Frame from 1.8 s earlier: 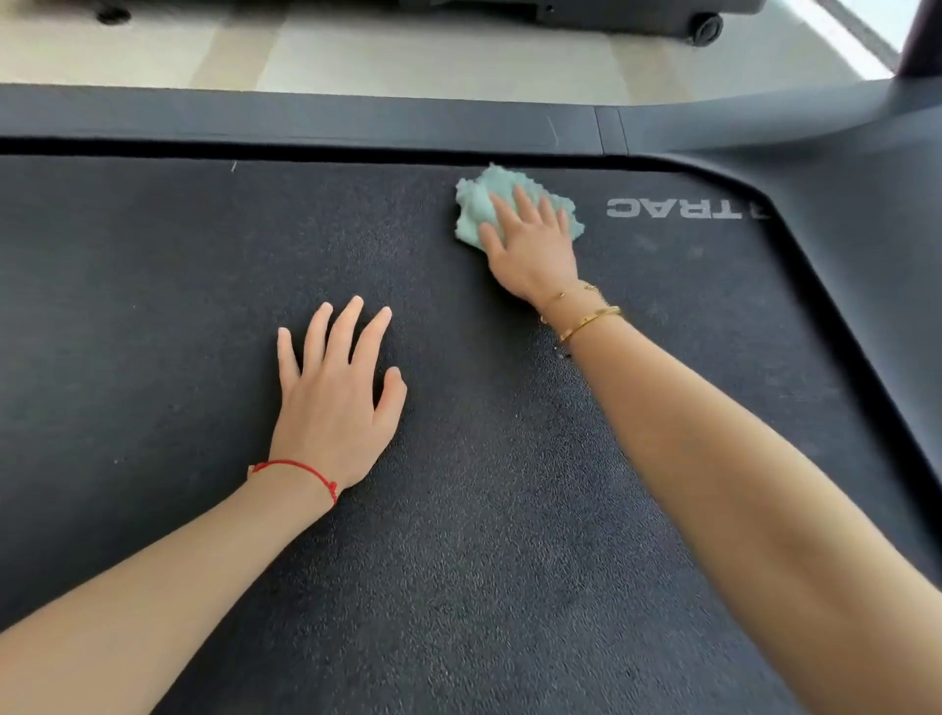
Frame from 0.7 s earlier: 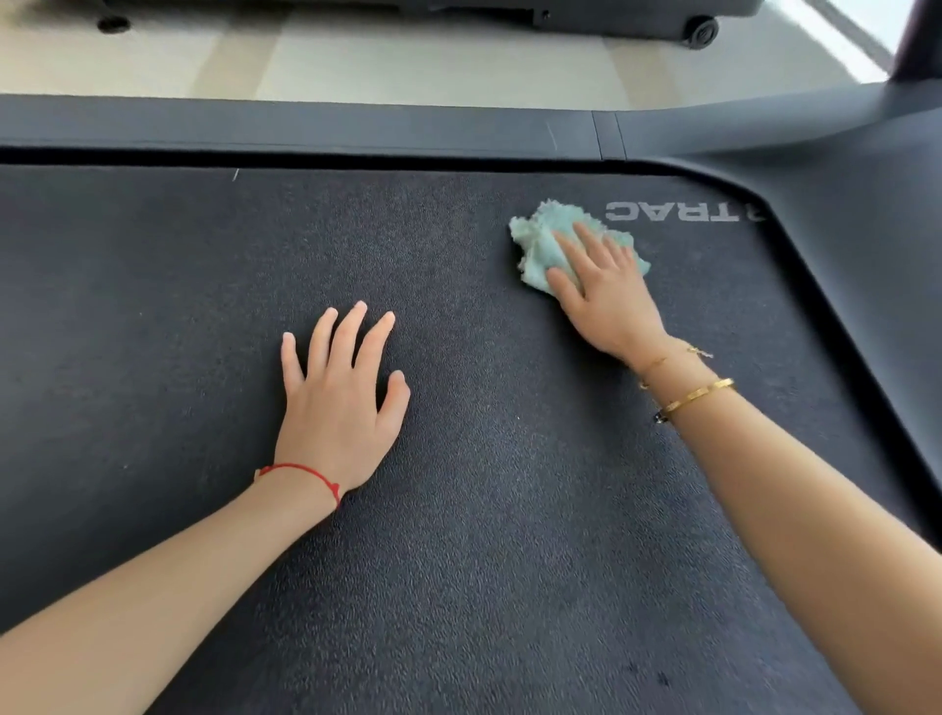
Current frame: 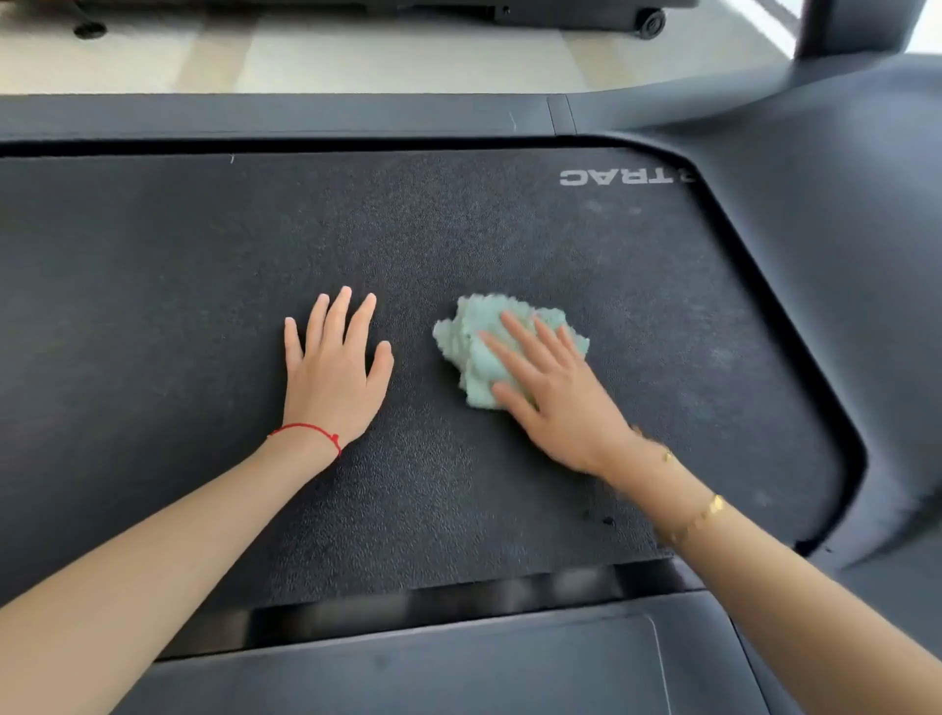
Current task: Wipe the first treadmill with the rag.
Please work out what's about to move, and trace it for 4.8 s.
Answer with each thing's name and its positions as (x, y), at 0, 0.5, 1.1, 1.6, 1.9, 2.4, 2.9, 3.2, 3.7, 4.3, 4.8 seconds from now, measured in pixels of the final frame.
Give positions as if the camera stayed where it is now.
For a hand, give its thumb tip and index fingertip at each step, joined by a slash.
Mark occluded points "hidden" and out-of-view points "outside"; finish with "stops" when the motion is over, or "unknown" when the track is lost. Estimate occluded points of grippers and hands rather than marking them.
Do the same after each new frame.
light green rag: (505, 346) (557, 347) (590, 331) (644, 294) (580, 310) (533, 174) (612, 160) (605, 204) (649, 240) (641, 218) (648, 254)
left hand: (379, 342)/(364, 294) (374, 375)/(360, 326) (375, 375)/(360, 328) (402, 362)/(387, 315) (471, 303)/(461, 259) (495, 290)/(482, 254) stops
right hand: (497, 381)/(485, 333) (539, 379)/(539, 332) (566, 357)/(573, 318) (619, 310)/(632, 275) (576, 336)/(569, 291) (516, 186)/(523, 160) (588, 168)/(602, 148) (600, 219)/(603, 189) (638, 259)/(641, 223) (614, 235)/(624, 197) (626, 274)/(628, 238)

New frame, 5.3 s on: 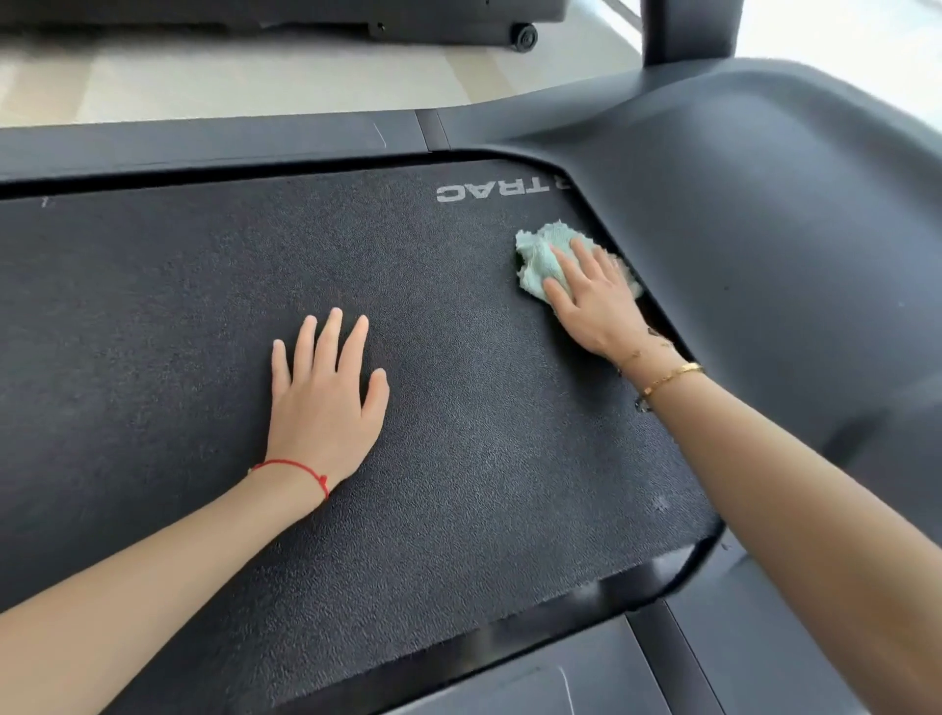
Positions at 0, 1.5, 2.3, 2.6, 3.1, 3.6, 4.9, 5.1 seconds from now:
light green rag: (568, 264) (613, 438) (598, 322) (564, 452) (525, 522) (525, 503) (544, 266) (523, 197)
left hand: (376, 371)/(356, 322) (373, 390)/(356, 336) (372, 390)/(355, 338) (375, 388)/(355, 338) (375, 391)/(354, 339) (375, 390)/(354, 339) (378, 378)/(358, 330) (378, 375)/(358, 329)
right hand: (550, 282)/(556, 247) (602, 470)/(591, 403) (572, 340)/(583, 301) (558, 494)/(541, 426) (519, 570)/(499, 494) (518, 547)/(496, 473) (528, 283)/(531, 247) (500, 204)/(512, 180)

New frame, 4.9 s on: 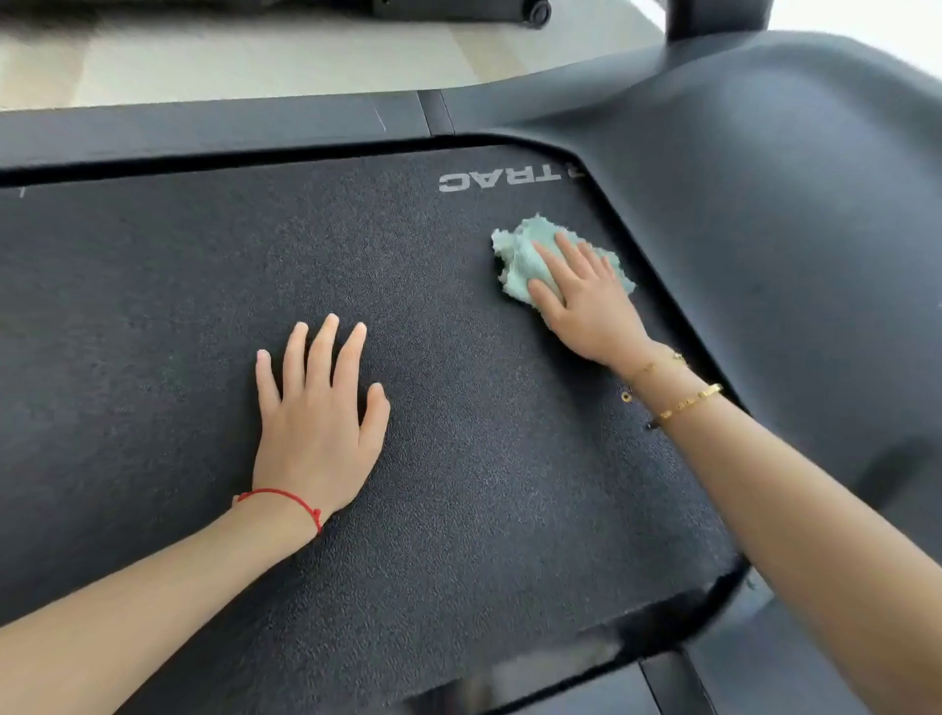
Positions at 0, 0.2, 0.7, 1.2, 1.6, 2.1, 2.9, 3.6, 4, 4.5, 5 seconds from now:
light green rag: (553, 262) (532, 186) (379, 293) (295, 320) (109, 512) outside outside outside outside outside outside
left hand: (371, 386)/(351, 333) (371, 383)/(351, 332) (321, 406)/(293, 352) (22, 556)/(42, 461) outside outside outside outside outside outside outside
right hand: (536, 282)/(540, 241) (507, 195)/(520, 167) (367, 328)/(350, 287) (265, 355)/(270, 305) (99, 567)/(93, 485) outside outside outside outside outside outside

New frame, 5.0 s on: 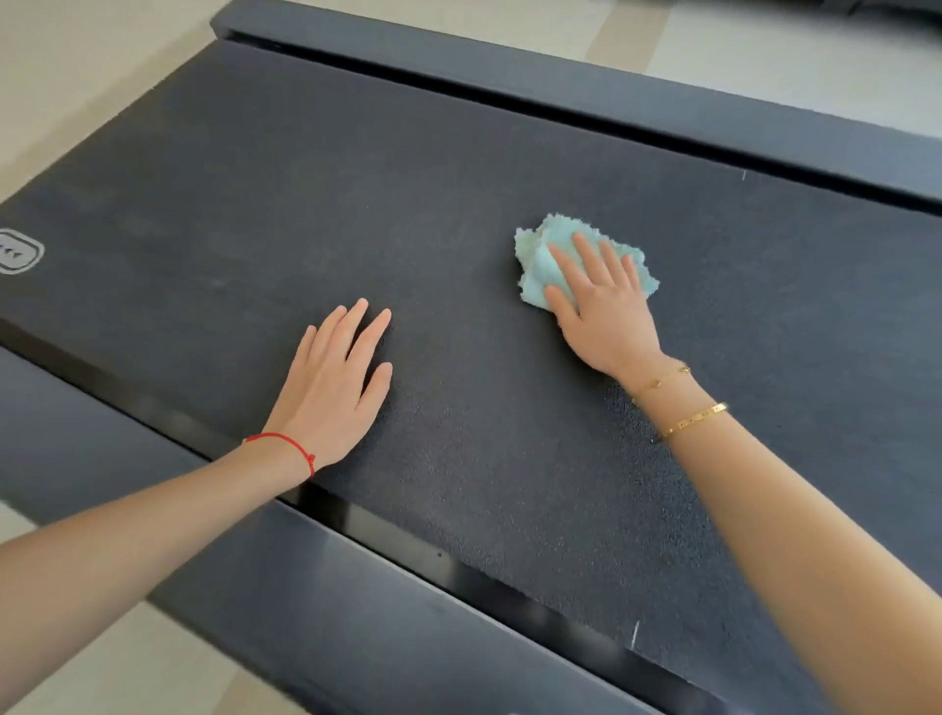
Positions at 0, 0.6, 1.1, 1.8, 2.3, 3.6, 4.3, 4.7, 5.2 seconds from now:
light green rag: (578, 264) (446, 299) (267, 374) (325, 262) (240, 330) (283, 188) (276, 234) (201, 261) (197, 183)
left hand: (381, 361)/(379, 313) (291, 330)/(302, 286) (235, 283)/(257, 246) (192, 278)/(218, 242) (189, 279)/(217, 243) (129, 249)/(136, 217) (121, 282)/(124, 239) (76, 285)/(112, 251) (36, 235)/(70, 202)
right hand: (553, 288)/(557, 248) (422, 322)/(428, 278) (257, 405)/(254, 353) (304, 288)/(323, 248) (227, 362)/(229, 313) (264, 210)/(274, 175) (250, 257)/(269, 220) (166, 289)/(190, 255) (170, 201)/(189, 166)

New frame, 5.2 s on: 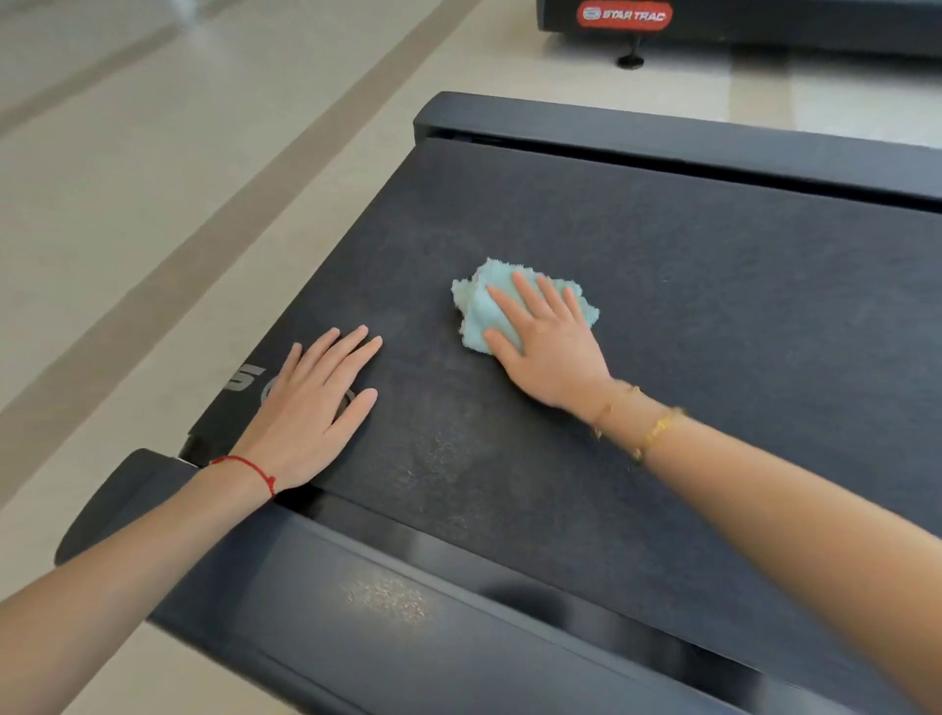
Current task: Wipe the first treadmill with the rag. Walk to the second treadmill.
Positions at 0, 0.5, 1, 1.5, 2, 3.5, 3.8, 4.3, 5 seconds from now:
light green rag: (517, 307) (439, 303) (459, 241) (424, 371) (401, 408) hidden hidden hidden hidden
left hand: (371, 389)/(375, 340) (334, 373)/(342, 321) (333, 372)/(340, 323) (328, 374)/(340, 329) (310, 400)/(318, 357) unknown
right hand: (493, 330)/(497, 287) (425, 329)/(416, 282) (438, 261)/(447, 227) (405, 401)/(413, 358) (391, 440)/(385, 406) unknown

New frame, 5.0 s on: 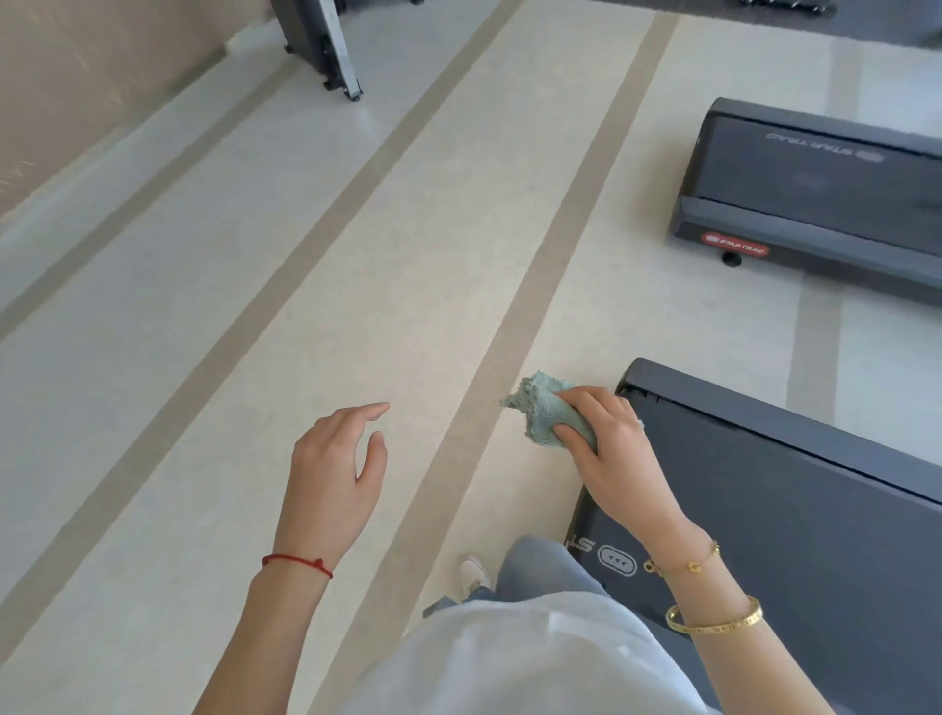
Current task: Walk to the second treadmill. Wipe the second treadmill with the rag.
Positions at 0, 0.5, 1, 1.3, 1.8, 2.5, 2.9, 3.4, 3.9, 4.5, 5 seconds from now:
light green rag: (552, 408) (603, 308) (712, 161) (758, 130) (834, 43) (910, 6) (925, 13) (859, 72) (793, 148) (759, 174) (751, 168)
left hand: (373, 438)/(386, 412) (450, 284)/(465, 271) (585, 125)/(591, 123) (637, 90)/(648, 84) (741, 1)/(746, 6) outside outside (808, 56)/(811, 55) (741, 152)/(743, 146) (721, 169)/(717, 161) (722, 168)/(716, 160)
right hand: (563, 424)/(556, 404) (612, 321)/(610, 303) (720, 168)/(718, 157) (764, 137)/(763, 129) (839, 46)/(838, 45) (917, 10)/(915, 6) (928, 14)/(923, 13) (861, 74)/(857, 73) (792, 151)/(791, 148) (755, 181)/(754, 173) (749, 174)/(745, 166)

